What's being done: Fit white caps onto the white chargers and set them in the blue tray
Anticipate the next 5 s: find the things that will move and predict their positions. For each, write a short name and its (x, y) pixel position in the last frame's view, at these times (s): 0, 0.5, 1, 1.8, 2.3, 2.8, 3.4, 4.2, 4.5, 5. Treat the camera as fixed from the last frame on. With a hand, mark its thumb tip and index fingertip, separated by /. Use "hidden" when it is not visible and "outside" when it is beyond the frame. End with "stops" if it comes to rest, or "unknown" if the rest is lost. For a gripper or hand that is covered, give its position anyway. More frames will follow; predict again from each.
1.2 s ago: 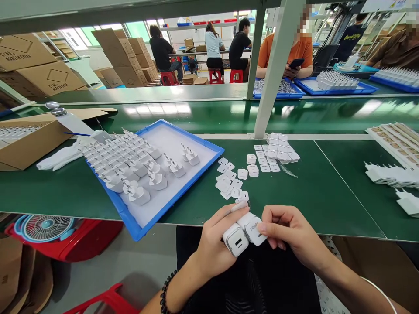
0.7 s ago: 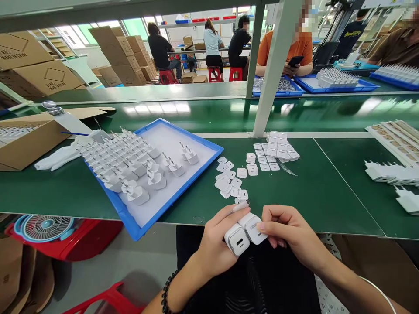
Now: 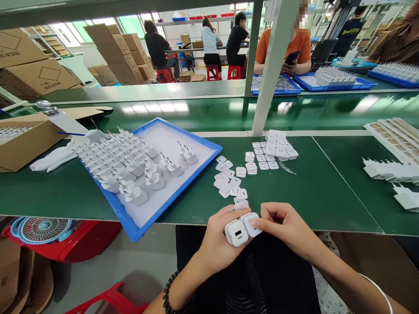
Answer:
pair of white chargers: (243, 229) (254, 247) (249, 242) (247, 223) (251, 225) (251, 225) (252, 224) (252, 224) (255, 228) (258, 236)
white square cap: (253, 224) (266, 247) (260, 240) (256, 216) (260, 217) (260, 217) (261, 217) (261, 219) (265, 223) (269, 233)
white square cap: hidden hidden (257, 211) (261, 236) (250, 236) (251, 234) (251, 232) (244, 229) (248, 234) (250, 241)
strip of white caps: (242, 205) (246, 216) (244, 212) (242, 197) (246, 198) (245, 202) (247, 201) (247, 197) (249, 200) (254, 208)
left hand: (257, 236)/(254, 214) (262, 252)/(270, 238) (257, 250)/(261, 226) (244, 223)/(250, 202) (251, 225)/(254, 203) (251, 225)/(254, 204) (253, 224)/(255, 203) (258, 227)/(258, 206) (260, 232)/(263, 209) (263, 238)/(268, 219)
right hand: (249, 223)/(275, 229) (248, 219)/(259, 215) (256, 207)/(251, 205) (263, 240)/(266, 251) (256, 234)/(260, 252) (254, 230)/(260, 251) (254, 228)/(263, 251) (255, 230)/(263, 214) (239, 245)/(260, 207) (243, 253)/(263, 217)

